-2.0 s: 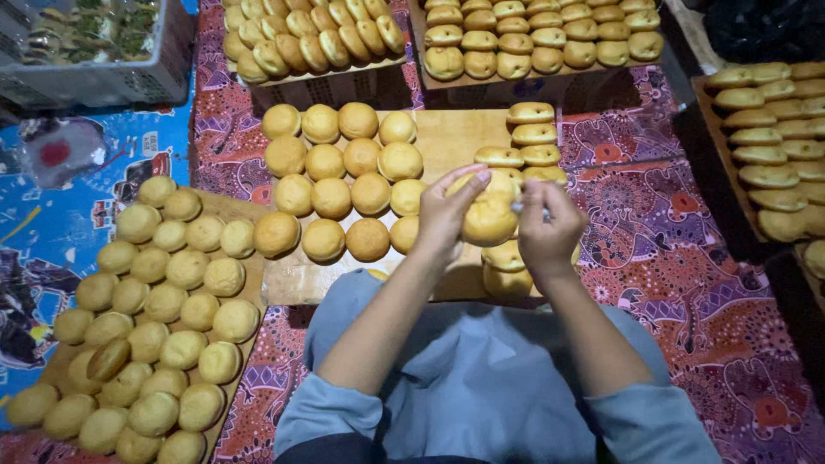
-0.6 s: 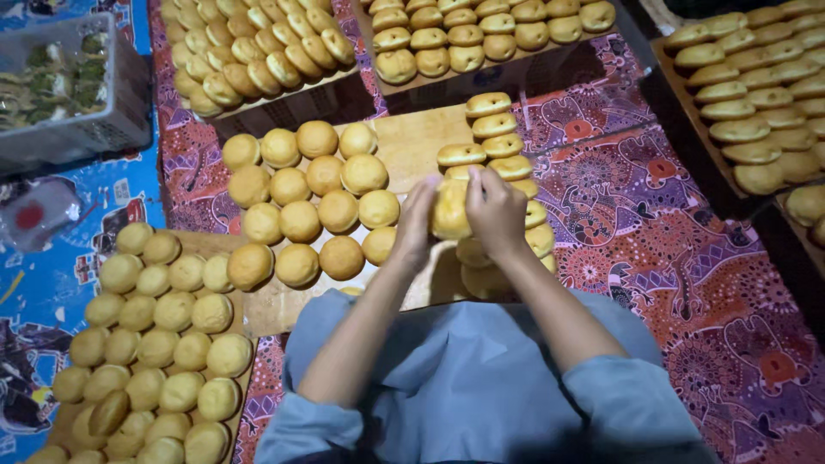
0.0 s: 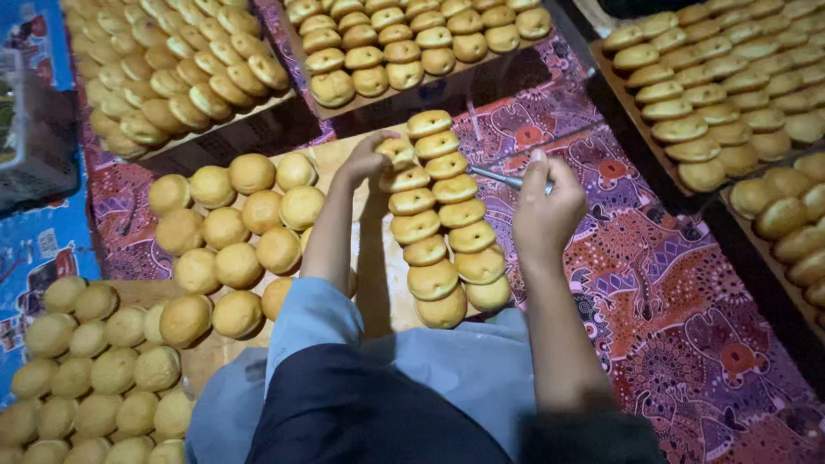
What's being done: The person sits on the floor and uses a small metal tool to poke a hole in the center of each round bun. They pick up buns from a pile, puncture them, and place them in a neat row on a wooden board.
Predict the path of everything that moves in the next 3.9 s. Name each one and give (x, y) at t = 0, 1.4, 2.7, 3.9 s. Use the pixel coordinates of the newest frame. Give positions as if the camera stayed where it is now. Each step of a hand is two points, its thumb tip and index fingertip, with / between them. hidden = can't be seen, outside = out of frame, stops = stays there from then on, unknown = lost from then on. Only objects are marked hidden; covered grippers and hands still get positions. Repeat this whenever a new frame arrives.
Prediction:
small metal poking tool: (505, 179) (467, 190) (393, 281) (404, 273)
round golden bun: (302, 206) (302, 206) (314, 252) (318, 266)
left hand: (388, 166)/(400, 141) (323, 150)/(319, 135) (281, 227)/(294, 197) (321, 238)/(319, 209)
right hand: (541, 157)/(527, 176) (487, 159)/(486, 178) (407, 280)/(413, 277) (429, 244)/(428, 261)

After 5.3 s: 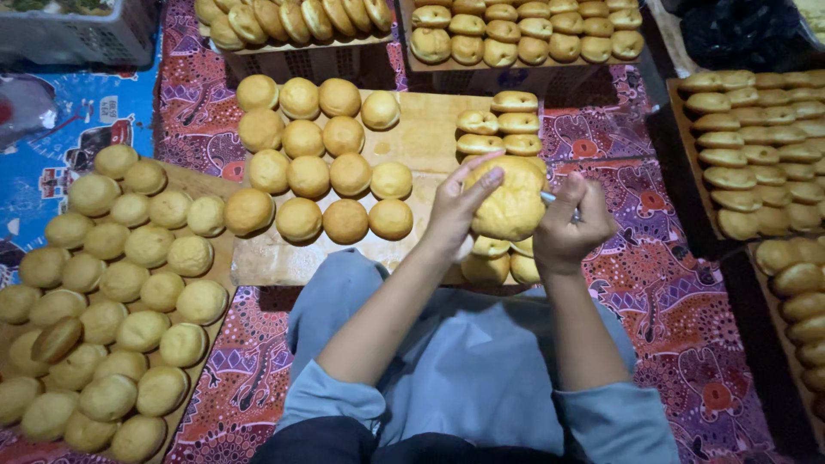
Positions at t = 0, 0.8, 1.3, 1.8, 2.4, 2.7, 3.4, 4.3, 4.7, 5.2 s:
small metal poking tool: (552, 200) hidden hidden hidden (546, 229) (542, 212) (494, 208) (588, 198) (567, 201) (561, 204)
round golden bun: (505, 197) (483, 227) (484, 230) (493, 209) (498, 195) (489, 185) (470, 200) (495, 107) (493, 103) (480, 108)
left hand: (496, 174)/(501, 154) (478, 182)/(487, 179) (470, 191)/(478, 187) (513, 253)/(482, 176) (490, 240)/(505, 168) (477, 225)/(496, 157) (455, 223)/(470, 183) (472, 118)/(489, 105) (474, 107)/(482, 92) (403, 155)/(391, 160)
right hand: (574, 177)/(561, 190) (505, 193)/(497, 204) (506, 191)/(501, 197) (522, 176)/(516, 189) (590, 205)/(575, 224) (545, 211)/(571, 210) (492, 211)/(506, 203) (598, 185)/(601, 193) (574, 188)/(579, 196) (545, 193)/(556, 204)

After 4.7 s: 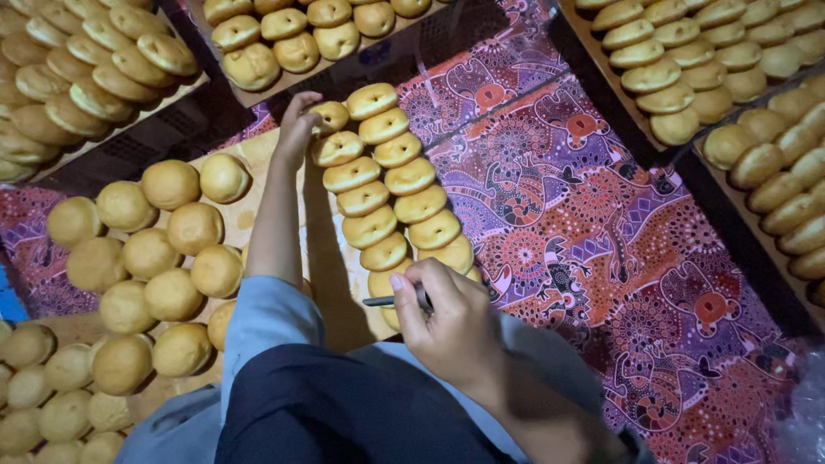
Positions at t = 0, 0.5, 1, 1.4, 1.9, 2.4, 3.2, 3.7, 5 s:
small metal poking tool: (393, 300) (407, 277) (366, 289) (335, 298) (326, 374) (354, 376) (368, 345) (365, 343) hidden
round golden bun: (327, 117) (315, 131) stops
round golden bun: (281, 304) (281, 304) (291, 300) (277, 292) (247, 355) (305, 355) (320, 366) (325, 354) (334, 344)
left hand: (319, 118)/(321, 95) (271, 204)/(263, 213) (295, 320)/(267, 298) (282, 289)/(253, 261) (203, 357)/(219, 313) (290, 341)/(301, 316) (306, 348)/(312, 315) (309, 334)/(314, 307) (326, 324)/(326, 307)
right hand: (396, 279)/(408, 284) (380, 275)/(402, 278) (386, 283)/(397, 271) (338, 296)/(349, 287) (335, 373)/(342, 368) (329, 361)/(345, 363) (327, 343)/(344, 351) (337, 321)/(351, 330) (329, 308)/(345, 316)

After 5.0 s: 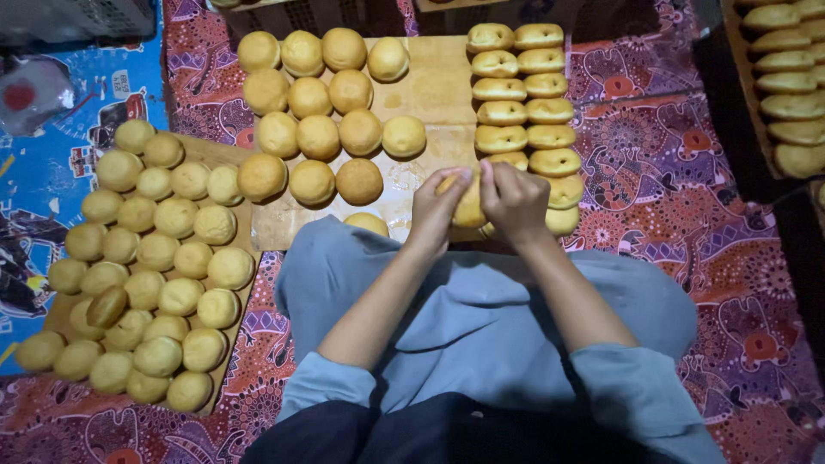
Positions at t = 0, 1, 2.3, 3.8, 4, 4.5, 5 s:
small metal poking tool: hidden (577, 177) (537, 211) (511, 246) stops
round golden bun: (467, 200) (460, 219) stops
left hand: (472, 176)/(468, 170) (456, 248)/(464, 204) (498, 272)/(499, 255) (493, 274)/(498, 227) stops
right hand: (484, 161)/(491, 175) (597, 145)/(597, 164) (542, 219)/(539, 213) (511, 255)/(509, 251) (510, 252)/(509, 246) (507, 232)/(515, 229) (503, 253)/(512, 250)

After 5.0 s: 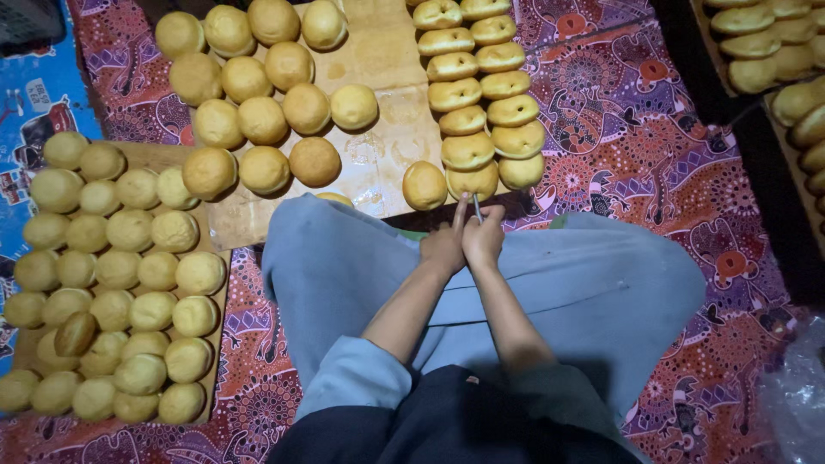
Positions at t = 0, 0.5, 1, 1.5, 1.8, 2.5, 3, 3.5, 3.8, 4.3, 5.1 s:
small metal poking tool: (477, 209) (476, 200) (476, 210) (476, 209) (485, 199) (470, 185) (496, 78) (431, 165) (450, 176) (433, 179) (449, 176)
round golden bun: (353, 107) (353, 107) (353, 107) (353, 107) (353, 107) (385, 113) (367, 94) (371, 141) (409, 169) (398, 172) (415, 182)
left hand: (465, 238)/(463, 192) (459, 252)/(450, 234) (461, 250)/(452, 240) (462, 254)/(452, 242) (455, 200)/(451, 202) (393, 118)/(369, 103) (354, 84)/(342, 55) (361, 125)/(360, 99) (404, 148)/(403, 130) (390, 146)/(392, 140) (397, 160)/(402, 153)
right hand: (477, 216)/(485, 211) (475, 198)/(484, 191) (473, 213)/(482, 215) (475, 215)/(483, 215) (495, 199)/(496, 206) (487, 182)/(483, 192) (518, 64)/(516, 76) (445, 160)/(454, 167) (444, 153)/(451, 172) (418, 156)/(422, 170) (433, 149)/(438, 164)

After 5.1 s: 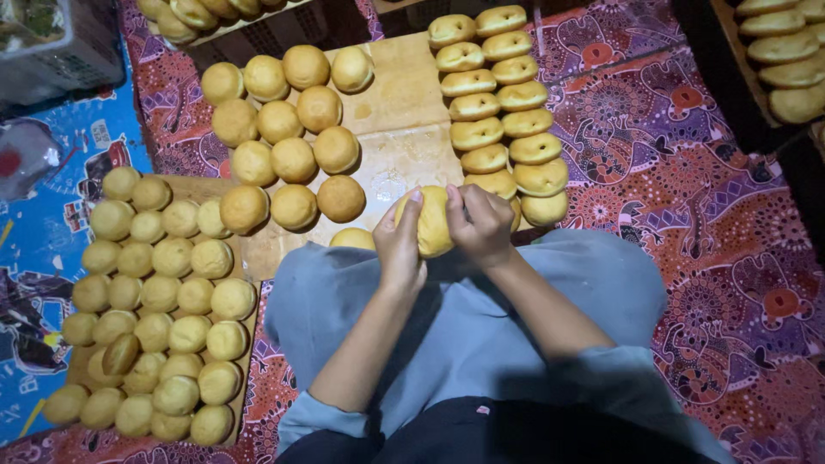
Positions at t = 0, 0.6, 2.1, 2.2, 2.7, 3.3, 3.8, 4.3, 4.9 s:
small metal poking tool: (465, 213) (462, 218) (555, 164) (552, 166) (549, 167) (539, 169) (539, 169) (517, 176) (469, 189)
round golden bun: (429, 220) (423, 241) (444, 184) (445, 185) (448, 189) (447, 186) (449, 186) (441, 195) (441, 195)
round pale yellow bun: (352, 240) (352, 240) (352, 240) (352, 240) (352, 240) (352, 240) (352, 240) (349, 246) (379, 204)
left hand: (415, 196)/(421, 188) (421, 206)/(426, 196) (436, 199)/(427, 171) (435, 198)/(430, 171) (439, 204)/(436, 178) (448, 237)/(446, 177) (448, 235)/(450, 175) (359, 245)/(320, 244) (380, 195)/(348, 156)
right hand: (449, 186)/(454, 200) (432, 204)/(437, 217) (577, 131)/(579, 151) (573, 133)/(575, 148) (567, 136)/(569, 153) (556, 138)/(559, 154) (553, 140)/(556, 153) (528, 145)/(537, 162) (480, 191)/(477, 181)

